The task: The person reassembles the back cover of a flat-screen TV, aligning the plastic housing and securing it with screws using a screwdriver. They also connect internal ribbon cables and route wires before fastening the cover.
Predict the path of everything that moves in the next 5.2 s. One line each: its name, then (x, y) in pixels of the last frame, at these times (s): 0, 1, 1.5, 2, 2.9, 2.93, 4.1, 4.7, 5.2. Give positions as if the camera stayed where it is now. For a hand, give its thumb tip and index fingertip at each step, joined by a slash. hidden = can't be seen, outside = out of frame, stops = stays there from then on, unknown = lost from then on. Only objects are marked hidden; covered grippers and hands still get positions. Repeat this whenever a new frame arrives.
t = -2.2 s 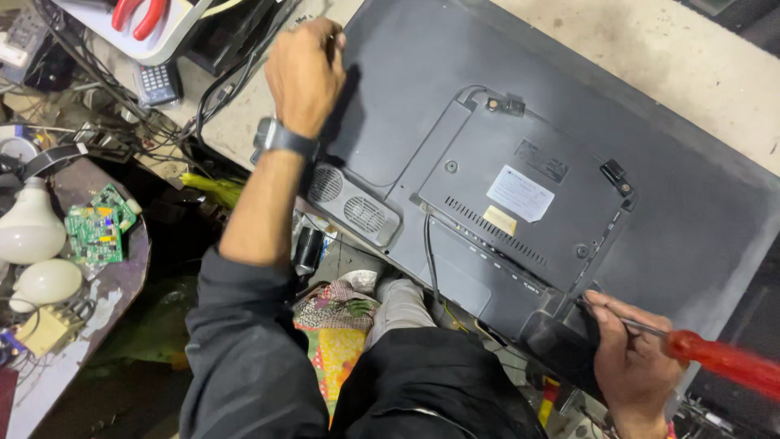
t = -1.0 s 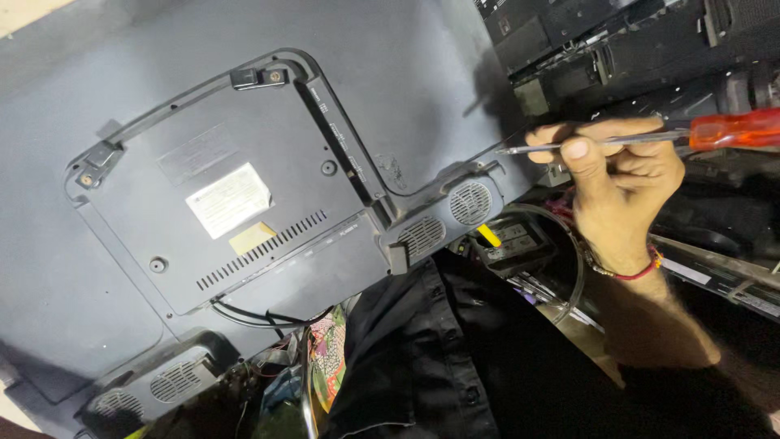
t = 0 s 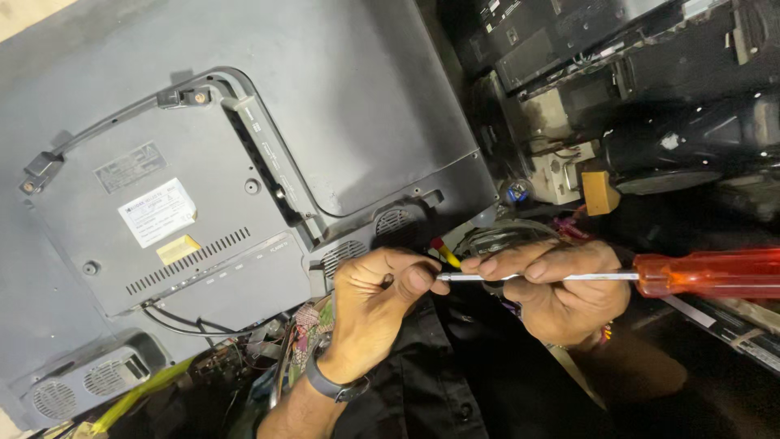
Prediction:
red-handled screwdriver: (651, 274) (666, 149) (620, 122) (583, 128) (581, 118) (582, 120) (553, 75) (579, 90) (623, 180)
left hand: (425, 270)/(433, 268) (457, 267)/(449, 237) (431, 260)/(427, 248) (432, 260)/(428, 247) (433, 257)/(430, 245) (431, 257)/(429, 244) (352, 270)/(330, 222) (305, 258)/(300, 237) (387, 266)/(341, 231)
right hand: (515, 280)/(536, 264) (543, 147)/(541, 149) (513, 141)/(509, 140) (490, 149)/(492, 143) (494, 145)/(505, 134) (495, 145)/(502, 133) (487, 113)/(493, 112) (491, 131)/(496, 132) (525, 198)/(533, 184)

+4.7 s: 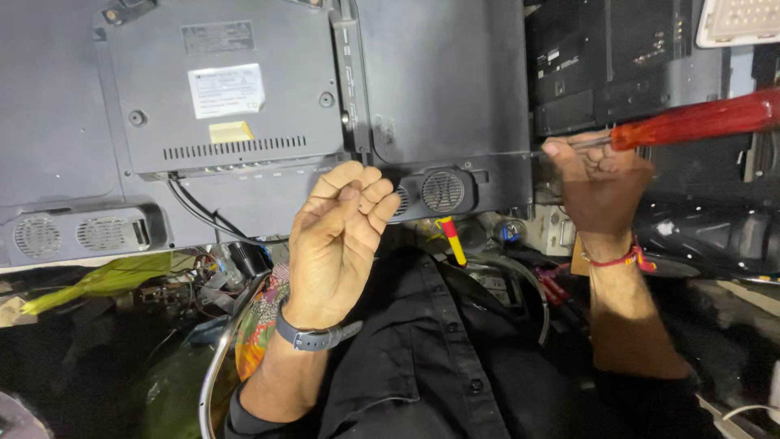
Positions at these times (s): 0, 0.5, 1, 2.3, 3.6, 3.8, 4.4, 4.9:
red-handled screwdriver: (652, 130) (708, 196) (632, 229) (645, 185) (588, 132) (591, 111) (589, 108) (614, 126)
left hand: (352, 191)/(357, 168) (428, 226)/(411, 168) (439, 234)/(428, 172) (435, 222)/(443, 160) (462, 174)/(458, 136) (469, 174)/(472, 137) (469, 172)/(469, 136) (468, 190)/(468, 156)
right hand: (553, 144)/(557, 147) (600, 193)/(613, 181) (518, 227)/(541, 207) (528, 172)/(524, 168) (498, 138)/(503, 137) (521, 145)/(519, 132) (502, 119)/(505, 112) (511, 142)/(511, 138)

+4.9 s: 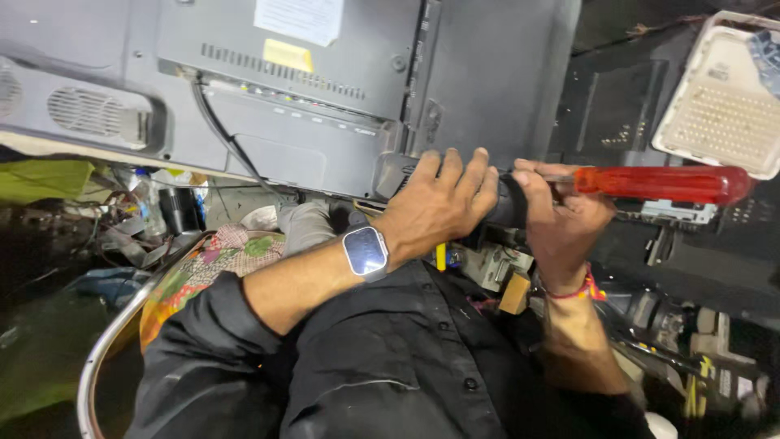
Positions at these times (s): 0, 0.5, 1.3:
red-handled screwdriver: (624, 182) (608, 152) (584, 74)
left hand: (476, 202)/(488, 171) (478, 189)/(487, 161) (78, 104)/(61, 38)
right hand: (533, 169)/(533, 166) (535, 156)/(534, 153) (613, 40)/(595, 37)

